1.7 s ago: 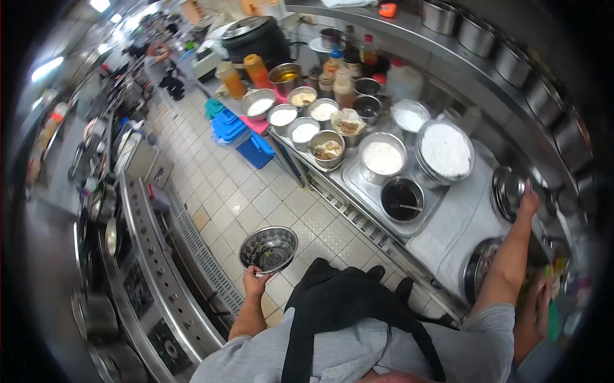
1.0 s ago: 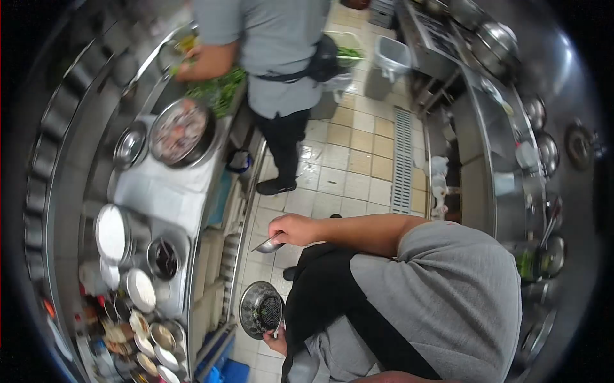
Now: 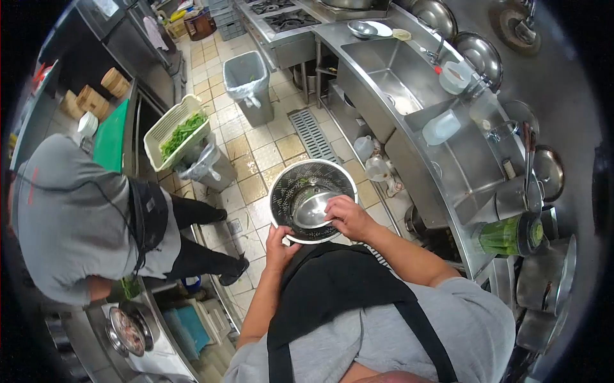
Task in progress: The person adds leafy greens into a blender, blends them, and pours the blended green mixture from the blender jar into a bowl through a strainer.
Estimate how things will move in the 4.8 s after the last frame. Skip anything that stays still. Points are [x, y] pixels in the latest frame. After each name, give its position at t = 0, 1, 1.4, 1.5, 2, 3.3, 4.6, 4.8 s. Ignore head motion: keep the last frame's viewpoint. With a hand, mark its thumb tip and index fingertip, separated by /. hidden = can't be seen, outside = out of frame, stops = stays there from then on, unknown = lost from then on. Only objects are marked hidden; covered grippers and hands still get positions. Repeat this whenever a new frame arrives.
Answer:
perforated steel colander: [312, 199] [235, 97] [198, 103] [190, 100] [164, 82] [141, 94] [163, 64] [185, 42]
small steel bowl: [316, 211] [308, 84] [256, 48] [253, 47] [251, 37] [239, 31] [211, 25] [195, 24]
left hand: [298, 242]/[289, 234] [234, 121]/[223, 120] [204, 121]/[196, 122] [195, 118]/[187, 118] [171, 95]/[164, 96] [153, 97]/[146, 100] [167, 71]/[162, 70] [184, 51]/[179, 50]
right hand: [334, 220]/[331, 216] [320, 85]/[321, 85] [265, 46]/[266, 47] [261, 44]/[261, 44] [257, 34]/[258, 34] [242, 27]/[244, 27] [217, 23]/[217, 22] [202, 22]/[201, 21]

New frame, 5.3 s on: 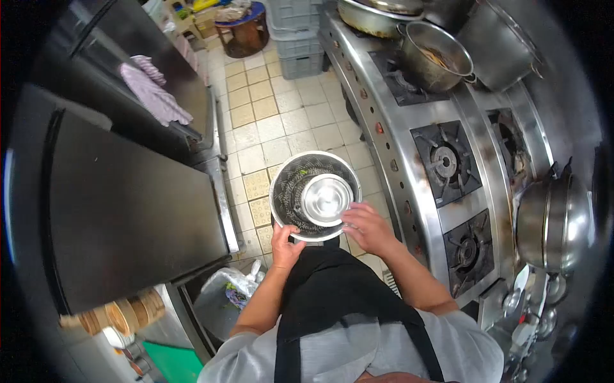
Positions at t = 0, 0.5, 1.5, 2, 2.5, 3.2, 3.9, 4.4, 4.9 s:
perforated steel colander: [313, 195] [301, 163] [293, 177] [274, 180] [281, 175] [261, 172] [242, 134] [361, 118] [456, 135]
small steel bowl: [326, 200] [306, 164] [292, 174] [290, 172] [287, 169] [263, 170] [249, 129] [368, 113] [449, 143]
wok with black handle: hidden hidden hidden hidden hidden [336, 172] [413, 147] [459, 163] [464, 159]
left hand: [306, 238]/[296, 232] [292, 192]/[287, 185] [284, 198]/[280, 193] [264, 197]/[262, 193] [271, 195]/[269, 191] [259, 199]/[255, 196] [239, 171]/[233, 168] [339, 163]/[333, 152] [420, 140]/[427, 129]
right hand: [348, 229]/[347, 219] [368, 253]/[368, 252] [369, 222]/[371, 223] [414, 208]/[413, 210] [421, 193]/[424, 193] [345, 193]/[347, 194] [424, 223]/[421, 222] [470, 216]/[466, 214] [478, 179]/[476, 186]

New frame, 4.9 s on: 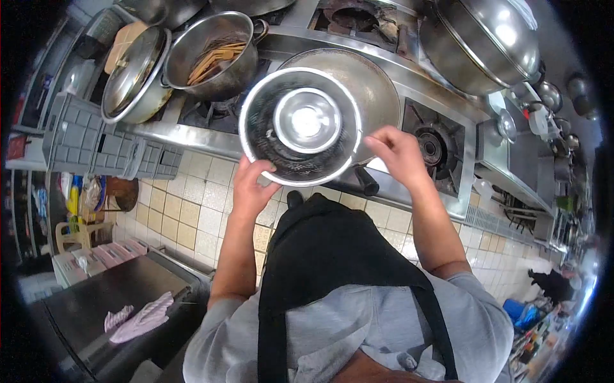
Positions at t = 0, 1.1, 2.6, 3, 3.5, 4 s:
perforated steel colander: [300, 127] [319, 97] [410, 125] [348, 93] [353, 94] [340, 93]
small steel bowl: [307, 121] hidden [338, 113] [338, 113] hidden hidden
left hand: [281, 179]/[272, 170] [293, 136]/[286, 123] [450, 189]/[443, 168] [352, 113]/[342, 105] [367, 133]/[358, 119] [462, 137]/[462, 124]
right hand: [365, 144]/[370, 145] [374, 109]/[374, 105] [464, 252]/[463, 250] [460, 261]/[458, 262] [468, 231]/[465, 231] [471, 252]/[469, 253]

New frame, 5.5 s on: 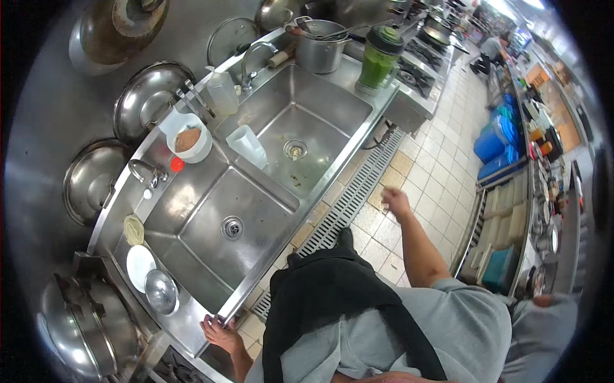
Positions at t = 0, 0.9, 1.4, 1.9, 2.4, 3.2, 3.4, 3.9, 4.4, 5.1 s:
clear blender jar: [378, 63] [374, 69] [338, 129] [241, 358] outside outside outside outside outside outside
black blender lid: [386, 38] [383, 39] [338, 92] outside outside hidden outside outside outside outside
left hand: [232, 320]/[215, 318] [345, 334]/[338, 346] [319, 345]/[306, 352] outside outside unknown
right hand: [383, 193]/[382, 190] [384, 70]/[387, 58] [377, 107]/[369, 116] [236, 352]/[254, 344] outside outside outside outside outside outside

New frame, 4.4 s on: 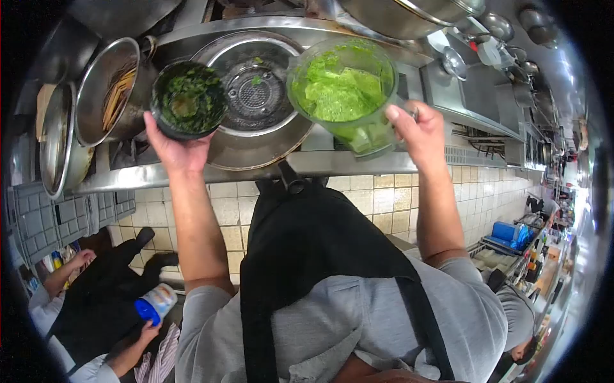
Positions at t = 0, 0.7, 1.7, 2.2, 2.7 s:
clear blender jar: [345, 94] [326, 89] [333, 74] [326, 61] [317, 46]
black blender lid: [189, 100] [181, 99] [180, 99] [178, 103] [176, 107]
right hand: [391, 109]/[397, 124] [334, 78]/[362, 87] [328, 68]/[368, 70] [315, 65]/[353, 53] [303, 62]/[328, 38]

